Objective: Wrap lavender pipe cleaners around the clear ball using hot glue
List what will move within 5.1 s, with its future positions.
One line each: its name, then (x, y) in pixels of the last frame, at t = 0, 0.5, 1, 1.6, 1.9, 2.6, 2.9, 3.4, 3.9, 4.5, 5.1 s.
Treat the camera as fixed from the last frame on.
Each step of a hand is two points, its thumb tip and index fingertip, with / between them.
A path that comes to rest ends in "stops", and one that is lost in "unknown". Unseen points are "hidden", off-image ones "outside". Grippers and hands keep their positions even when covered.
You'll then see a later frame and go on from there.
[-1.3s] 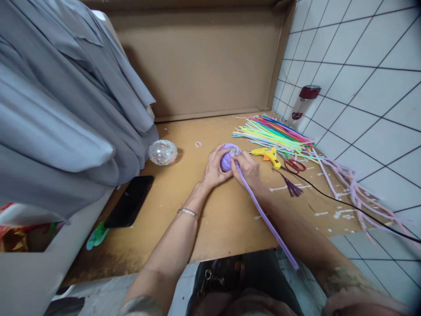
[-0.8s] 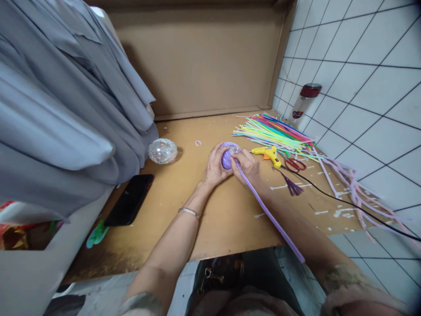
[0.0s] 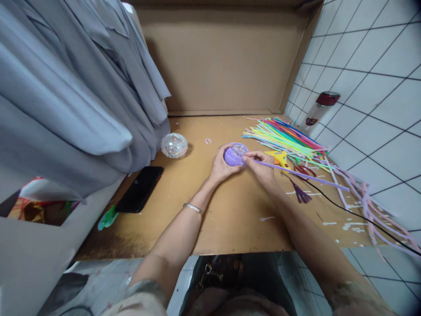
clear ball wrapped in lavender pipe cleaners: (236, 154) (237, 156) (238, 159) (239, 158) (238, 158) (238, 159) (238, 159) (239, 160) (237, 157) (237, 159) (241, 163)
long lavender pipe cleaner: (297, 174) (306, 163) (298, 133) (293, 129) (292, 126) (286, 120) (285, 121) (286, 127) (299, 186) (304, 176) (316, 122)
left hand: (242, 166)/(232, 147) (243, 168)/(234, 147) (245, 171)/(236, 149) (246, 172)/(237, 150) (246, 172)/(237, 150) (245, 173)/(237, 149) (242, 166)/(237, 150) (247, 174)/(238, 150) (246, 170)/(238, 150) (246, 170)/(240, 150) (249, 175)/(247, 155)

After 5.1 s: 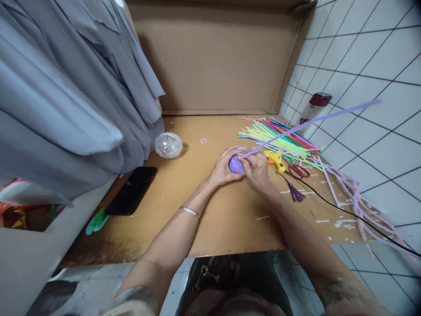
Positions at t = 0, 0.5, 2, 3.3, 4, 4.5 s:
long lavender pipe cleaner: (309, 122) (293, 171) (219, 90) (243, 84) (251, 83) (259, 81)
yellow hot glue gun: (275, 158) (275, 158) (271, 140) (247, 127) stops
left hand: (244, 175)/(243, 154) (242, 170)/(234, 149) (233, 159)/(224, 146) (237, 165)/(229, 147) stops
right hand: (239, 156)/(234, 158) (236, 158)/(234, 152) (268, 149)/(277, 142) (254, 136)/(253, 129) stops

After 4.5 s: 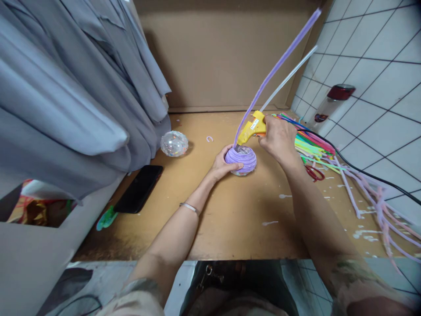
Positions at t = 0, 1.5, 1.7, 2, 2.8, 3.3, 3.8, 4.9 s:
long lavender pipe cleaner: (270, 73) (269, 74) (265, 73) (264, 73) (252, 77) (277, 83) (303, 107) (286, 112)
yellow hot glue gun: (254, 126) (254, 126) (255, 126) (255, 127) (276, 144) (270, 150) (279, 158) (279, 158)
right hand: (260, 135)/(259, 128) (258, 130)/(259, 129) (260, 132)/(260, 128) (258, 137)/(262, 130) (275, 151)/(283, 146) (266, 149)/(275, 140) (243, 140)/(242, 145) (244, 152)/(249, 153)

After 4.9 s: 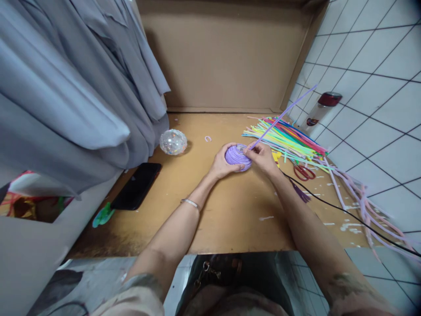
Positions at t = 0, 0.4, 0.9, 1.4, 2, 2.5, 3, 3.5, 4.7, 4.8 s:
long lavender pipe cleaner: (282, 115) (278, 119) (279, 115) (280, 117) (277, 115) (277, 117) (279, 120) (276, 126) (276, 121) (277, 121)
left hand: (244, 167)/(236, 146) (239, 158)/(236, 146) (234, 150)/(235, 147) (232, 147)/(234, 147) (232, 145)/(233, 148) (233, 148)/(233, 148) stops

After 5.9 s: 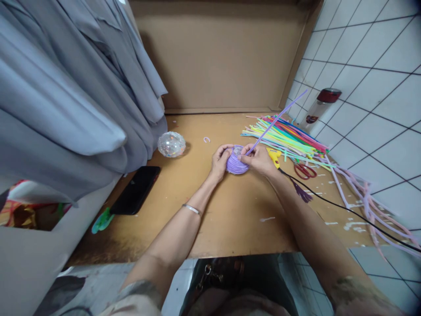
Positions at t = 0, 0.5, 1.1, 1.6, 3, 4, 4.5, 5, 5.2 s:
clear ball wrapped in lavender pipe cleaners: (237, 160) (237, 160) (238, 159) (239, 160) (239, 157) (229, 153) (233, 157) stops
long lavender pipe cleaner: (276, 119) (277, 120) (277, 120) (278, 121) (285, 124) (210, 91) (265, 116) (273, 128) (273, 126)
yellow hot glue gun: (274, 156) (274, 156) (274, 156) (274, 156) (274, 156) (266, 151) (270, 139) (252, 128) (252, 127)
left hand: (231, 150)/(232, 148) (229, 151)/(230, 148) (231, 149)/(228, 146) (231, 149)/(234, 148) (249, 168)/(237, 149) (233, 153)/(219, 144) (239, 160)/(226, 147) stops
right hand: (239, 159)/(242, 156) (239, 158)/(242, 156) (239, 157)/(243, 156) (239, 157)/(243, 156) (240, 154)/(243, 154) (263, 155)/(277, 156) (266, 147)/(274, 145) (255, 138)/(259, 130) (255, 138)/(258, 131)

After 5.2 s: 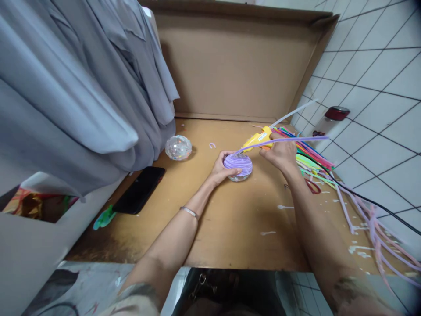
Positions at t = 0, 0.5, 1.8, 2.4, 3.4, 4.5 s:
long lavender pipe cleaner: (280, 140) (283, 143) (284, 155) stops

